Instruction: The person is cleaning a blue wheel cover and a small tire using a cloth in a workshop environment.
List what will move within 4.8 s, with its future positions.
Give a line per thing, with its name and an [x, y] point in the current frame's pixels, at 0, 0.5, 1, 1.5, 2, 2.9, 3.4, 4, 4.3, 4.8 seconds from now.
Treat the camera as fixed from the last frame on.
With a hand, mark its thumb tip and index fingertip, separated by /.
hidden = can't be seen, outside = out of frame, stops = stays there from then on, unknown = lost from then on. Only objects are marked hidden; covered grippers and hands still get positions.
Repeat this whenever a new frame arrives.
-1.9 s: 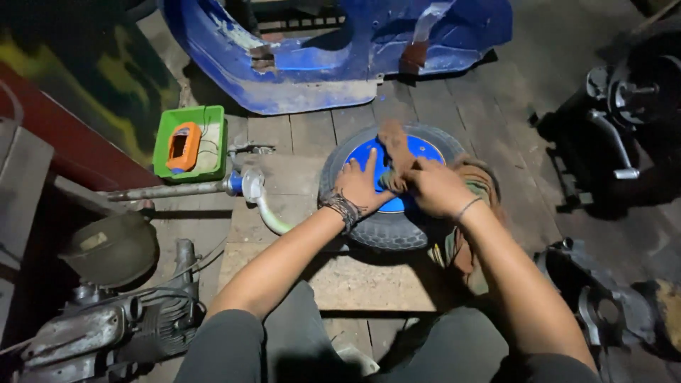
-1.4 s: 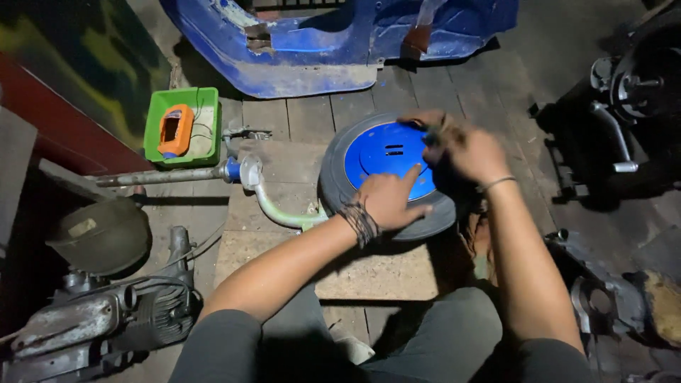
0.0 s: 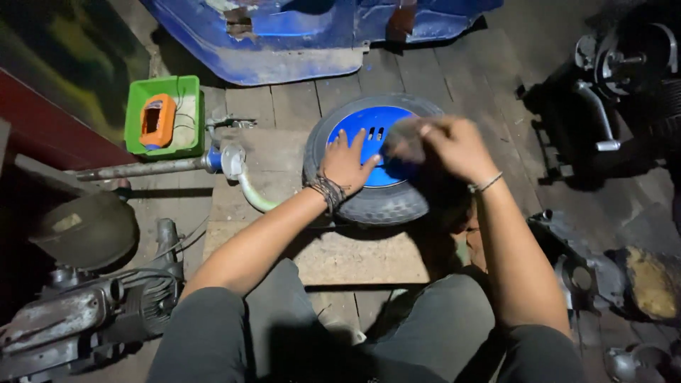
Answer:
brown and green cloth: [415, 149] [418, 145] [430, 130] [406, 174] [427, 142] [409, 168] [425, 115] [404, 144] [420, 118] [428, 155]
left hand: [378, 156]/[361, 128] [399, 169]/[387, 129] [386, 186]/[373, 142] [370, 155]/[358, 122] [385, 160]/[380, 130] [371, 148]/[364, 118] [395, 185]/[396, 149] [367, 142]/[358, 117] [375, 165]/[362, 132] [403, 178]/[395, 165]
right hand: [421, 128]/[419, 127] [400, 164]/[416, 165] [429, 119]/[433, 115] [411, 158]/[412, 167] [408, 164]/[420, 159] [388, 185]/[396, 188] [415, 134]/[424, 116] [431, 137]/[417, 134] [410, 128]/[421, 123] [417, 155]/[419, 167]

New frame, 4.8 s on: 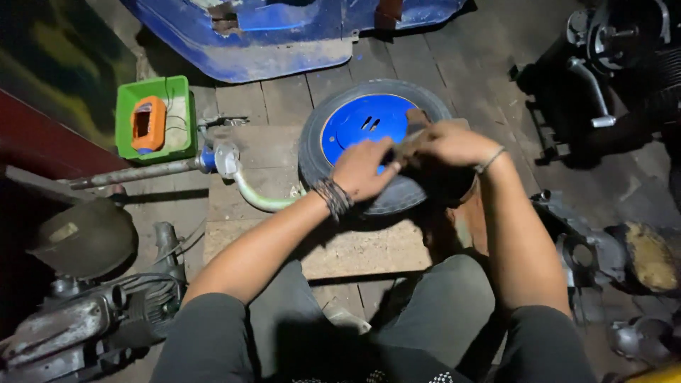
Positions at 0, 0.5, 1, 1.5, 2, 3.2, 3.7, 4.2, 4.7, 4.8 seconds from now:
brown and green cloth: [424, 144] [419, 115] [421, 118] [424, 130] [440, 105] [422, 115] [429, 128] [422, 137] [398, 104] [392, 107]
left hand: [400, 169]/[390, 156] [376, 158]/[353, 131] [370, 136]/[358, 108] [372, 161]/[355, 150] [373, 147]/[360, 115] [370, 150]/[347, 121] [380, 160]/[382, 123] [373, 165]/[357, 127] [357, 152]/[341, 111] [360, 154]/[331, 112]
right hand: [412, 144]/[414, 157] [415, 138]/[420, 135] [438, 111]/[432, 114] [402, 158]/[411, 155] [445, 106]/[443, 104] [406, 140]/[422, 140] [426, 114]/[432, 124] [390, 161]/[404, 160] [390, 112]/[389, 108] [392, 122]/[381, 117]

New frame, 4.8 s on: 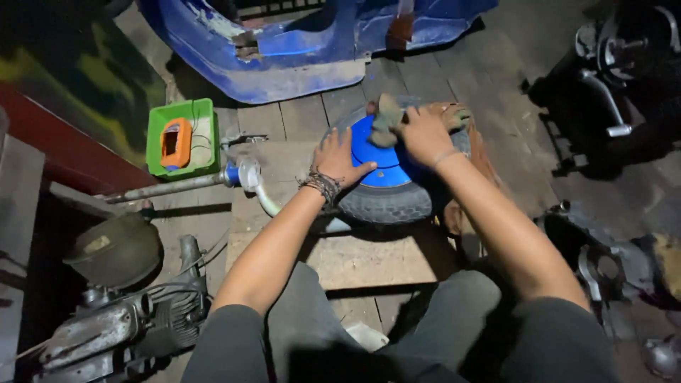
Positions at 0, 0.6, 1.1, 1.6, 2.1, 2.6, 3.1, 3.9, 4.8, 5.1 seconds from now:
brown and green cloth: [406, 119] [513, 126] [608, 103] [435, 169] [418, 173] [424, 184] [447, 194] [429, 206] [428, 206] [516, 185]
left hand: [377, 164]/[348, 125] [394, 163]/[385, 126] [393, 161]/[381, 134] [392, 170]/[365, 123] [368, 169]/[340, 114] [383, 195]/[363, 154] [414, 190]/[414, 168] [400, 178]/[381, 130] [387, 171]/[354, 116] [358, 157]/[327, 106]
right hand: [407, 133]/[396, 129] [557, 122]/[546, 127] [587, 107]/[603, 132] [401, 144]/[415, 136] [378, 137]/[396, 114] [389, 154]/[406, 122] [432, 150]/[445, 123] [435, 163]/[452, 138] [443, 154]/[440, 149] [591, 111]/[587, 117]

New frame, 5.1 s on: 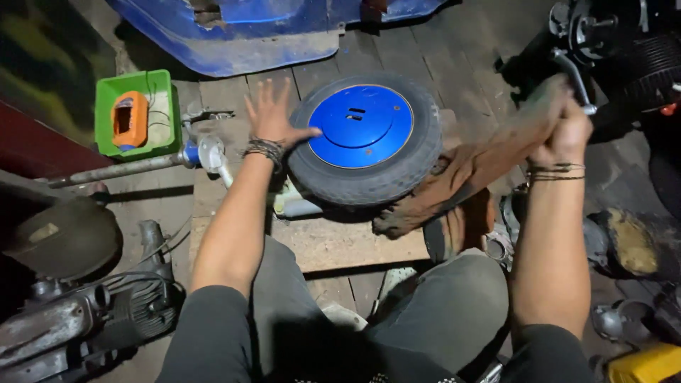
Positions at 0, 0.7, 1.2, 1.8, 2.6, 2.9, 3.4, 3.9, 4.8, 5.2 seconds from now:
brown and green cloth: [484, 165] [529, 157] [447, 172] [426, 161] [433, 152] [416, 152] [431, 153] [427, 164] [442, 173] [409, 167]
left hand: [326, 135]/[292, 79] [369, 147]/[358, 135] [380, 147]/[379, 124] [321, 134]/[322, 106] [310, 127]/[283, 82] [381, 150]/[374, 113] [308, 126]/[271, 86] [353, 158]/[326, 99] [289, 121]/[255, 91] [367, 177]/[356, 109]
right hand: [559, 90]/[555, 96] [649, 137]/[614, 146] [414, 141]/[430, 138] [398, 146]/[413, 143] [409, 135]/[426, 134] [392, 138]/[405, 136] [405, 134]/[419, 134] [397, 149]/[406, 148] [409, 142]/[413, 140] [385, 151]/[386, 150]

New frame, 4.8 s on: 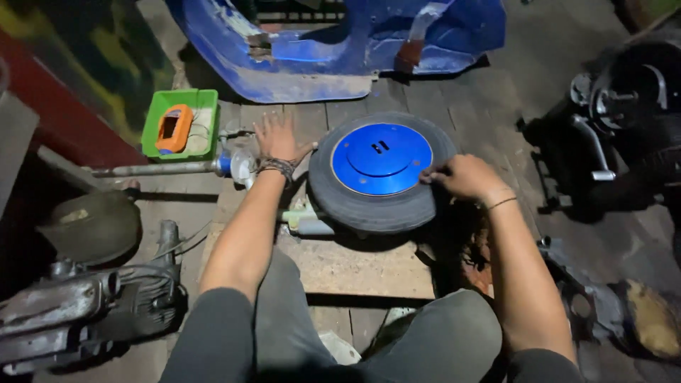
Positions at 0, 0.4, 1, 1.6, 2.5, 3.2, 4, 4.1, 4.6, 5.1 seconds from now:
brown and green cloth: [458, 207] [426, 198] [425, 200] [448, 184] [430, 181] [427, 173] [421, 174] [426, 170] [412, 186] [446, 156]
left hand: [319, 144]/[293, 114] [385, 203]/[382, 140] [395, 192]/[390, 131] [351, 151]/[331, 111] [392, 179]/[387, 135] [335, 150]/[320, 113] [343, 149]/[317, 113] [344, 142]/[329, 113] [373, 183]/[357, 126] [345, 143]/[331, 114]
right hand: [429, 174]/[433, 174] [405, 179]/[406, 180] [405, 179]/[402, 180] [435, 163]/[437, 155] [422, 161]/[424, 151] [423, 167]/[427, 148] [414, 164]/[424, 155] [423, 160]/[436, 150] [395, 177]/[411, 164] [448, 153]/[456, 134]

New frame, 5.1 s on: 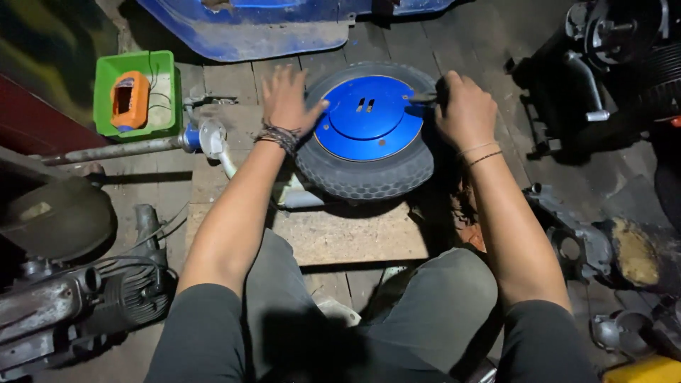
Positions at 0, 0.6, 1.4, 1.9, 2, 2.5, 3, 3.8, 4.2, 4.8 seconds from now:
small tire with blue wheel cover: [369, 128] [369, 125] [380, 126] [384, 125] [388, 126] [367, 129] [365, 126] [372, 125] [373, 122] [388, 125]
brown and green cloth: [438, 112] [420, 126] [440, 169] [461, 182] [460, 177] [415, 130] [460, 188] [458, 187] [420, 155] [414, 176]
left hand: [327, 105]/[307, 72] [332, 118]/[318, 95] [337, 128]/[321, 112] [347, 129]/[337, 125] [350, 127]/[341, 123] [372, 133]/[363, 121] [378, 129]/[371, 108] [343, 91]/[332, 88] [352, 114]/[344, 109] [353, 132]/[352, 123]
right hand: [440, 108]/[449, 86] [393, 120]/[410, 114] [368, 152]/[384, 142] [360, 142]/[375, 140] [371, 140]/[387, 136] [415, 123]/[427, 119] [371, 152]/[382, 149] [365, 155]/[375, 150] [412, 133]/[415, 132] [374, 139]/[384, 139]

